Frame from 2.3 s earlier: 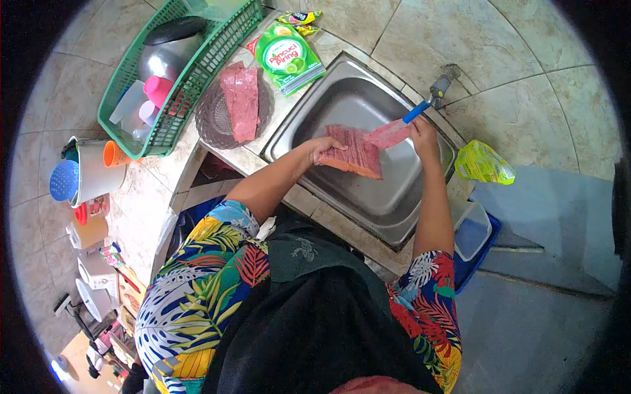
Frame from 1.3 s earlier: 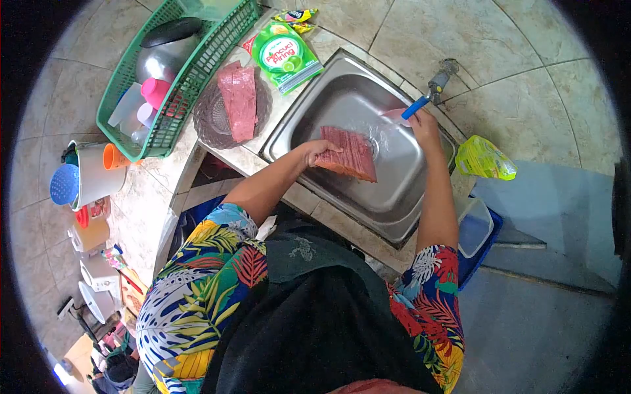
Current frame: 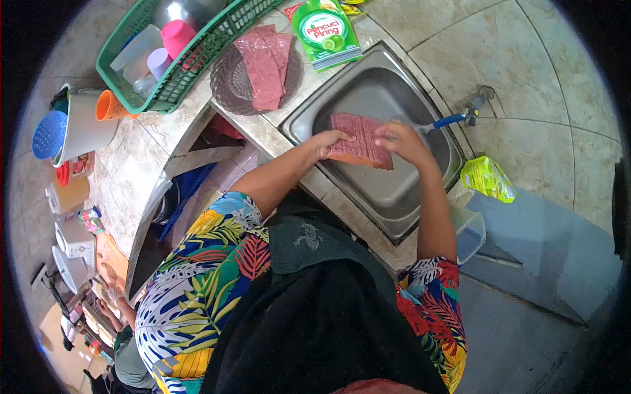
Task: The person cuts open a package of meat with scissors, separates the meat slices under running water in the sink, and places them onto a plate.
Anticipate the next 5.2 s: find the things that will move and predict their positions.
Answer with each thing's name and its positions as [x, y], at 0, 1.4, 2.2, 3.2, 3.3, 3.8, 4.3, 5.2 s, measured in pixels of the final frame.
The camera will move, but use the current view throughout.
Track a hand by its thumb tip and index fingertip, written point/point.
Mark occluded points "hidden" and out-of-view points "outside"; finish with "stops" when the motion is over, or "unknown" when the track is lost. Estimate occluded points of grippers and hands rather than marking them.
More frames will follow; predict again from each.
block of stacked meat slices: [360, 141] [387, 129] [390, 125] [386, 127] stops
left hand: [355, 139]/[359, 138] [382, 121]/[385, 124] [383, 117]/[392, 118] [381, 119]/[388, 121] [381, 118]/[386, 121] [378, 120]/[380, 122] stops
right hand: [379, 143]/[379, 133] [417, 138]/[415, 135] [423, 132]/[421, 129] [418, 133]/[415, 130] [418, 133]/[416, 130] [410, 134]/[409, 130] [415, 133]/[414, 129] [417, 128]/[416, 122]

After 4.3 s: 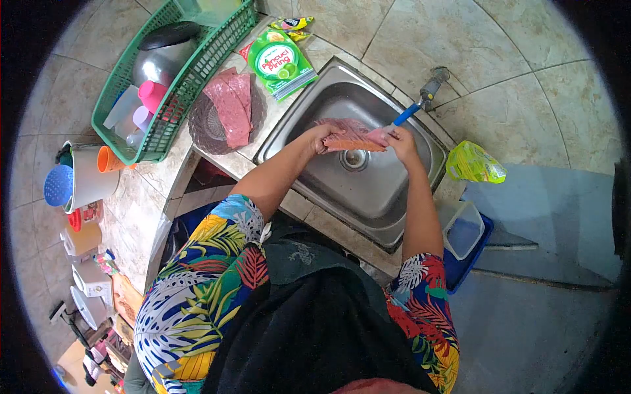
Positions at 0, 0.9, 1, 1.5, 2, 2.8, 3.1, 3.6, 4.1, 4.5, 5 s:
block of stacked meat slices: [352, 138] [351, 140] [350, 140] [348, 143] [349, 148] [352, 153] [352, 157] [347, 151] [348, 153] [350, 155] [345, 155]
thin pink meat slice: [379, 135] [379, 134] [379, 134] [376, 132] [376, 131] [383, 134] [382, 135] [380, 132] [379, 136] [384, 143] [385, 146]
left hand: [345, 131]/[348, 133] [346, 133]/[348, 136] [345, 133]/[347, 136] [342, 137]/[344, 141] [342, 143]/[344, 146] [345, 149]/[348, 151] [345, 152]/[348, 153] [343, 148]/[345, 149] [345, 152]/[347, 151] [344, 154]/[345, 150] [340, 155]/[341, 151]
right hand: [385, 136]/[383, 133] [383, 131]/[381, 126] [385, 132]/[383, 125] [385, 128]/[383, 122] [391, 123]/[389, 118] [400, 123]/[398, 119] [395, 123]/[393, 119] [394, 120]/[393, 118] [386, 128]/[383, 122] [389, 129]/[386, 124] [392, 139]/[394, 130]

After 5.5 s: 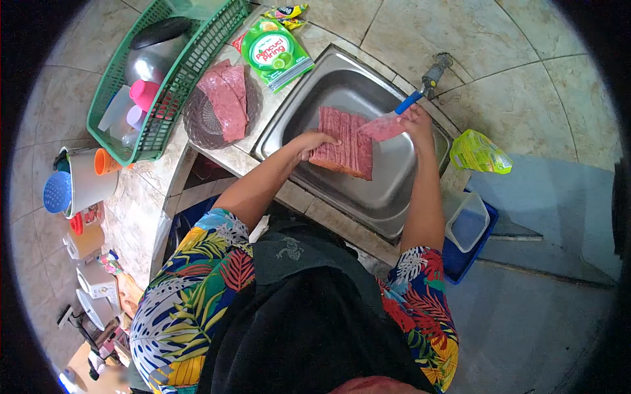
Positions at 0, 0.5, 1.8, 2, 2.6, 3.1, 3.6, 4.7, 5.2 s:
block of stacked meat slices: [345, 144] [348, 138] [344, 139] [343, 140] [341, 157] [332, 157] [345, 132] [344, 122] [352, 126]
thin pink meat slice: [384, 127] [384, 124] [384, 115] [402, 117] [357, 134] [226, 96] stops
left hand: [339, 143]/[341, 140] [344, 135]/[346, 135] [339, 137]/[342, 137] [338, 139]/[341, 139] [337, 154]/[337, 151] [326, 148]/[328, 143] [353, 127]/[356, 134] [338, 127]/[342, 123] [341, 123]/[347, 121]
right hand: [398, 121]/[403, 106] [402, 118]/[410, 103] [406, 112]/[413, 100] [411, 112]/[416, 100] [354, 112]/[346, 95] [258, 119]/[246, 95] [356, 154]/[356, 134] [383, 151]/[386, 144] [384, 148]/[382, 138]

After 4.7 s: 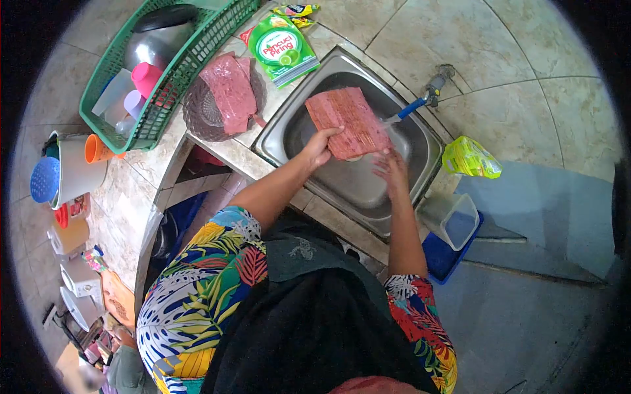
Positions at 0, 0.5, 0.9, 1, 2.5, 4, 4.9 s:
block of stacked meat slices: [348, 122] [355, 127] [353, 127] [353, 127] [358, 128] [339, 156] [348, 126]
thin pink meat slice: hidden hidden hidden hidden [379, 117] [333, 103] [232, 94]
left hand: [342, 127]/[345, 123] [345, 123]/[349, 121] [343, 120]/[347, 119] [343, 118]/[347, 118] [343, 117]/[347, 118] [336, 151]/[340, 148] [345, 119]/[349, 119]
right hand: [384, 152]/[385, 146] [386, 149]/[384, 139] [384, 139]/[382, 134] [387, 137]/[383, 130] [397, 122]/[394, 114] [338, 79]/[338, 75] [375, 147]/[375, 139]

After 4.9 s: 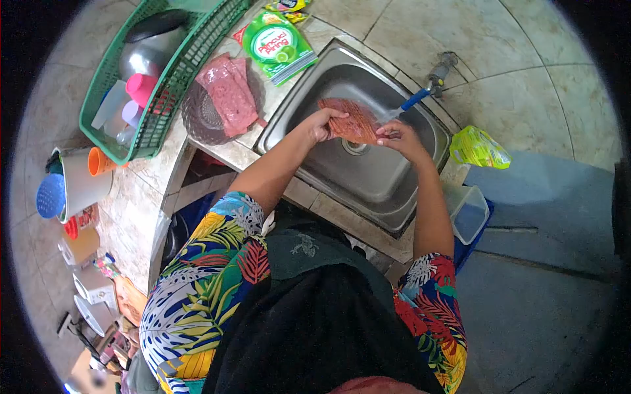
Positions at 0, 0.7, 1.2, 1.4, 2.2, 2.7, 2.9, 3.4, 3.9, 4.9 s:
block of stacked meat slices: [351, 121] [366, 119] [366, 117] [364, 118] [365, 121] [371, 125] [371, 127] [357, 118] [356, 122] [364, 124]
left hand: [347, 114]/[352, 113] [354, 108]/[362, 110] [351, 106]/[356, 108] [351, 108]/[356, 109] [353, 110]/[359, 111] [361, 114]/[368, 116] [361, 115]/[369, 114] [343, 108]/[349, 110] [344, 113]/[350, 114] [354, 112]/[359, 115]
right hand: [380, 142]/[379, 134] [396, 121]/[393, 118] [399, 116]/[395, 112] [397, 117]/[392, 114] [392, 121]/[390, 120] [398, 128]/[397, 126] [395, 128]/[394, 126] [386, 109]/[385, 107] [384, 114]/[382, 110] [389, 119]/[385, 117]

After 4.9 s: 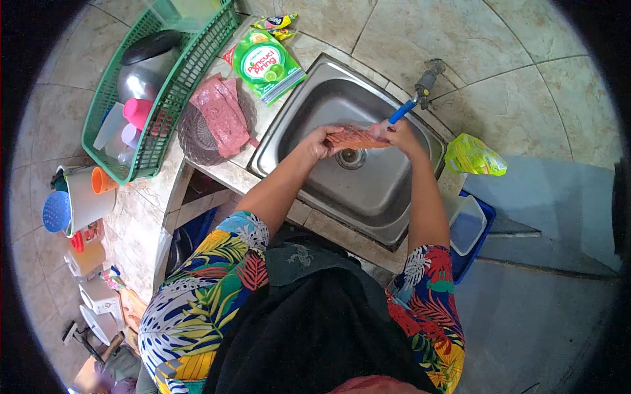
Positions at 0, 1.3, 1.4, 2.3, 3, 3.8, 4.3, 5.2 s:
block of stacked meat slices: [354, 139] [351, 146] [351, 146] [348, 145] [344, 151] [337, 166] [327, 156] [354, 142]
thin pink meat slice: [378, 130] [370, 136] [370, 136] [376, 136] [383, 121] [316, 119] [223, 118] [223, 118]
left hand: [343, 128]/[349, 130] [341, 135]/[347, 135] [340, 135]/[345, 135] [338, 135]/[343, 136] [332, 143]/[337, 141] [330, 162]/[335, 159] [320, 149]/[325, 145] [344, 131]/[351, 131]
right hand: [378, 133]/[375, 130] [368, 138]/[367, 136] [369, 138]/[368, 135] [383, 131]/[381, 130] [405, 117]/[403, 113] [298, 110]/[298, 104] [325, 149]/[323, 137] [382, 147]/[379, 143]

